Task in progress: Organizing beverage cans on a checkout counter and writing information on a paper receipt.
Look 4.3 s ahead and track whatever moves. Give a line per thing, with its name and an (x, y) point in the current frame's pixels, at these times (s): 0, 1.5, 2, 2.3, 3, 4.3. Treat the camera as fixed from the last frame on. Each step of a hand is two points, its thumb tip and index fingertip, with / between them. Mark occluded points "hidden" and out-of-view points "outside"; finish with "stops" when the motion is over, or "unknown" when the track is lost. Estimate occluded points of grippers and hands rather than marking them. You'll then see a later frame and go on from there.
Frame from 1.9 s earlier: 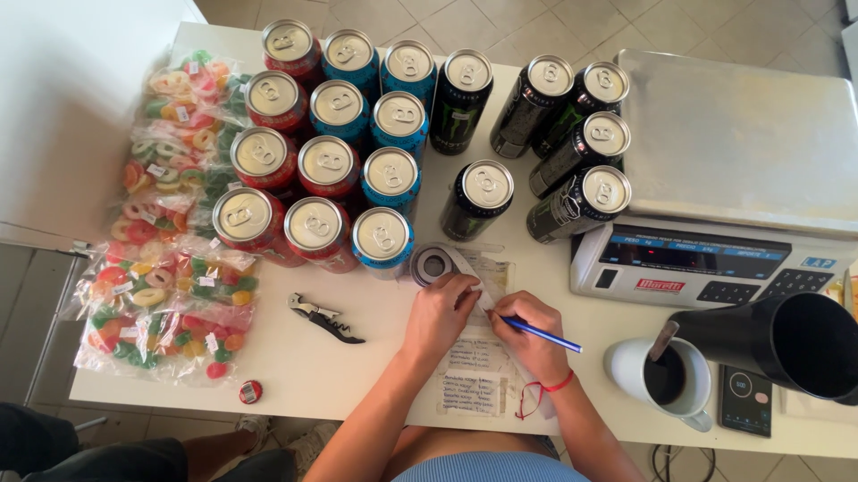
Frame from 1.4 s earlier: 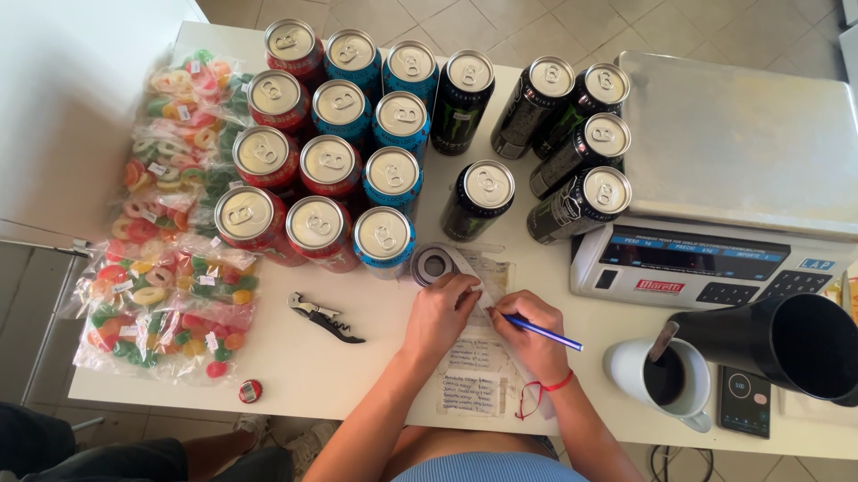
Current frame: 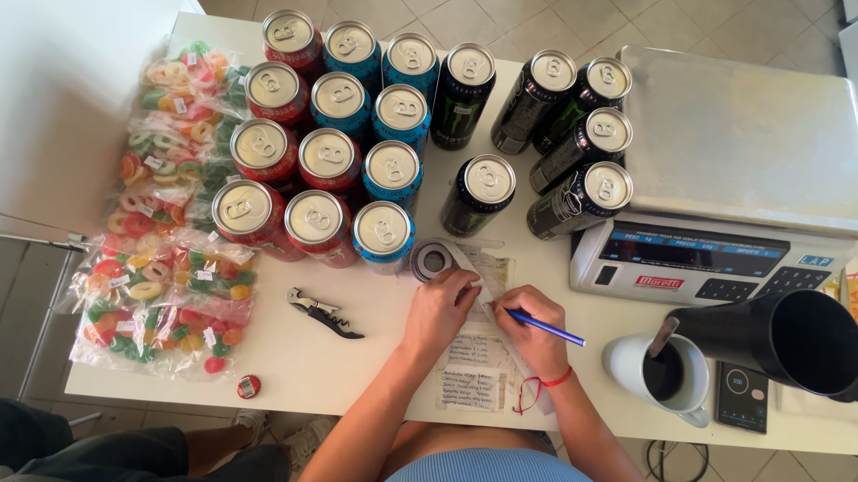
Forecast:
blue ballpoint pen: (542, 325) (493, 291) stops
roll of white price labels: (436, 262) (438, 260) (435, 256) (436, 260) (448, 286) (440, 296)
black Monster energy can: (479, 195) (479, 195) (479, 195) (479, 195) (479, 195) (501, 211)
left hand: (477, 291)/(479, 280) (475, 286)/(471, 275) (473, 284)/(467, 275) (482, 287)/(476, 287) (470, 294)/(475, 281) (487, 215)/(492, 139)
right hand: (489, 303)/(499, 311) (495, 311)/(487, 300) (502, 312)/(492, 312) (520, 305)/(517, 306) (493, 221)/(499, 221) (499, 237)/(496, 256)

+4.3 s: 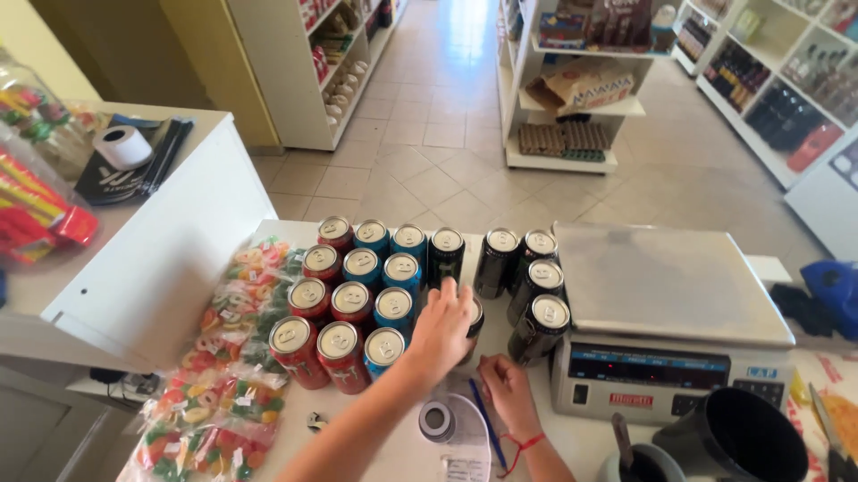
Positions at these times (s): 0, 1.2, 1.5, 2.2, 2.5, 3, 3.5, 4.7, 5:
blue ballpoint pen: (488, 422) (488, 422) (488, 422) (488, 422) (488, 422) (488, 422) (485, 417) (517, 481) (502, 478)
roll of white price labels: (436, 420) (436, 420) (436, 420) (436, 420) (436, 420) (436, 420) (438, 420) (424, 407) (419, 406)
black Monster energy can: (464, 328) (439, 286) stops
black Monster energy can: (496, 262) (500, 264) (492, 274) (483, 316) (484, 317) (477, 320) stops
left hand: (468, 343)/(464, 285) (510, 281)/(514, 222) (490, 281)/(499, 249) (513, 326)/(497, 273) (483, 299)/(497, 291) (483, 329)/(492, 291) (501, 481)/(478, 463) (474, 419)/(477, 421) (470, 411)/(466, 427)
right hand: (482, 363)/(481, 379) (475, 363)/(481, 381) (474, 363)/(478, 379) (474, 366)/(484, 354) (477, 367)/(481, 361) (478, 367)/(481, 362) (501, 451)/(512, 461) (493, 434)/(497, 444) (486, 436)/(497, 444)

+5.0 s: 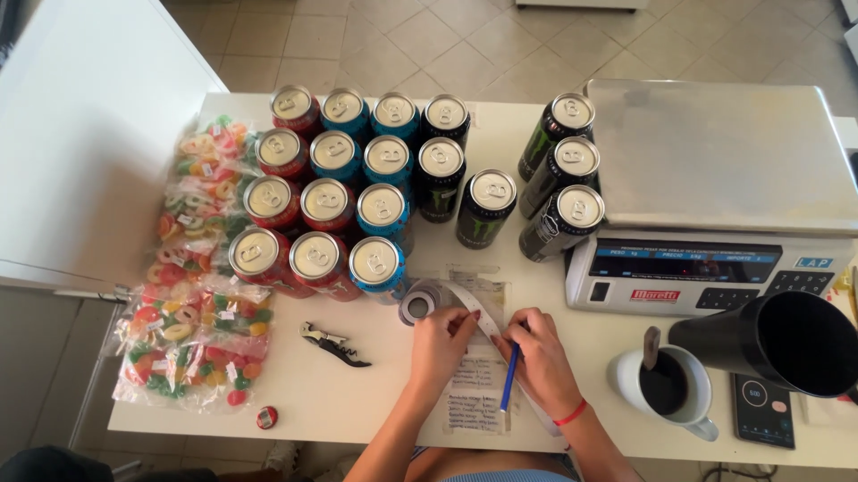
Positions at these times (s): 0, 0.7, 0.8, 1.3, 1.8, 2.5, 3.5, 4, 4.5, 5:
blue ballpoint pen: (509, 372) (531, 335) (529, 333) (525, 331) (524, 333) (526, 335) (527, 334) (529, 333) stops
right hand: (495, 338)/(506, 344) (483, 327)/(492, 325) (479, 325)/(489, 328) (478, 322)/(490, 329) (478, 324)/(492, 332) (478, 322)/(491, 333) (480, 323)/(491, 332) stops

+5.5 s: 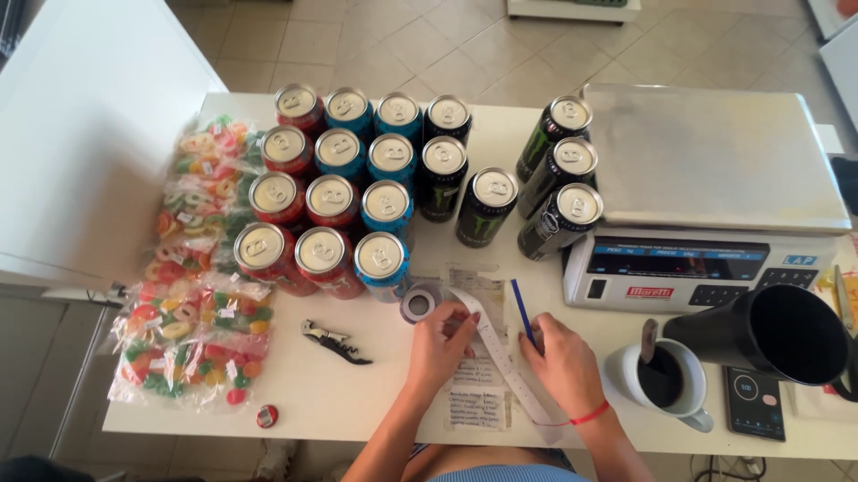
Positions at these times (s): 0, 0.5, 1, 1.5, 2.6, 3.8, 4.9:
blue ballpoint pen: (523, 316) (510, 337) (491, 368) stops
roll of white price labels: (421, 305) (427, 312) (428, 314) (456, 339) (456, 339) (456, 339) (397, 354)
black Monster energy can: (487, 206) (487, 206) (487, 206) (493, 208) (497, 206) (442, 222) (442, 223)
left hand: (477, 315)/(472, 323) (472, 325)/(452, 327) (460, 329)/(453, 311) (482, 222)/(501, 190) (501, 219)/(502, 193) (442, 227)/(473, 215) (393, 360)/(408, 342)
right hand: (522, 338)/(536, 336) (486, 342)/(483, 333) (516, 333)/(514, 336) (495, 235)/(498, 232) (529, 292)/(541, 264) (510, 335)/(513, 331) (494, 401)/(488, 405)

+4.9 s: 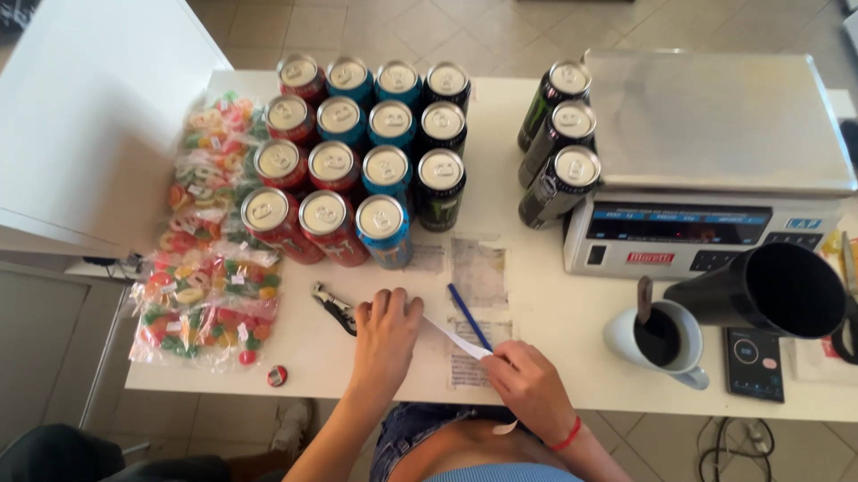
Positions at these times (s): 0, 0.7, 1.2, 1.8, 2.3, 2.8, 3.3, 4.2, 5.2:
blue ballpoint pen: (471, 319) (468, 325) (507, 320) (499, 362) (499, 361) (500, 362) (503, 362) (506, 362) (511, 362)
roll of white price labels: (395, 308) (373, 316) stops
left hand: (396, 325)/(410, 307) (468, 388)/(462, 359) (469, 402)/(462, 360) stops
right hand: (493, 361)/(487, 364) (484, 355)/(491, 348) (490, 339)/(501, 330) (461, 350)/(473, 359) (461, 351)/(470, 358) (459, 351)/(468, 357) (461, 349)/(471, 357) stops

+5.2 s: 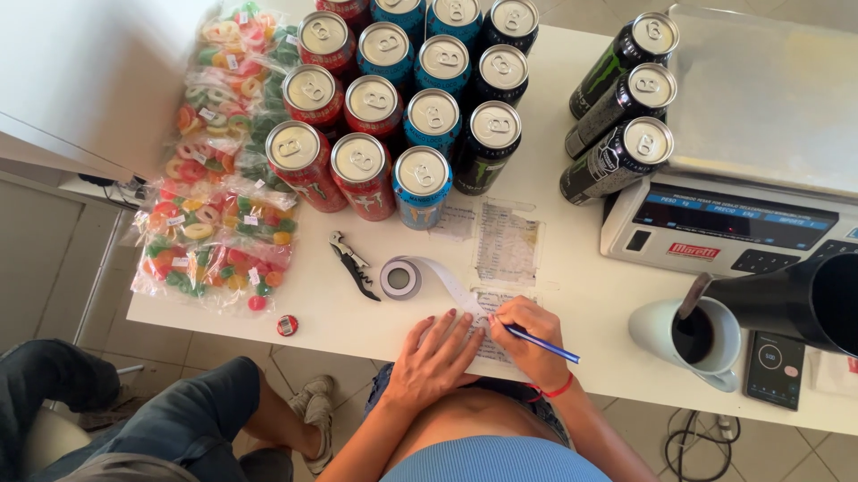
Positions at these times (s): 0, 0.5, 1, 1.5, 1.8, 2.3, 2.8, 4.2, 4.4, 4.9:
blue ballpoint pen: (536, 341) (560, 309) (532, 305) stops
black Monster energy can: (617, 161) (617, 161) (617, 161) (617, 161) (617, 161) (617, 161) (621, 157) (461, 257) (465, 254) (474, 252)
small white price sticker: hidden hidden hidden hidden hidden hidden hidden (496, 296) (496, 289) (499, 260)
left hand: (487, 377)/(481, 331) (489, 376)/(484, 329) (479, 327)/(480, 306) (458, 320)/(458, 318) (453, 322)/(453, 319) (470, 299)/(464, 294) (628, 189)/(601, 131) (434, 275)/(460, 209) (436, 274)/(464, 214) (438, 265)/(483, 210)
right hand: (490, 318)/(499, 329) (530, 307)/(539, 324) (495, 325)/(491, 310) (472, 333)/(477, 334) (469, 331)/(471, 333) (532, 332)/(539, 335) (576, 367)/(577, 372) (514, 305)/(521, 318) (503, 294)/(517, 289) (527, 248)/(558, 182)

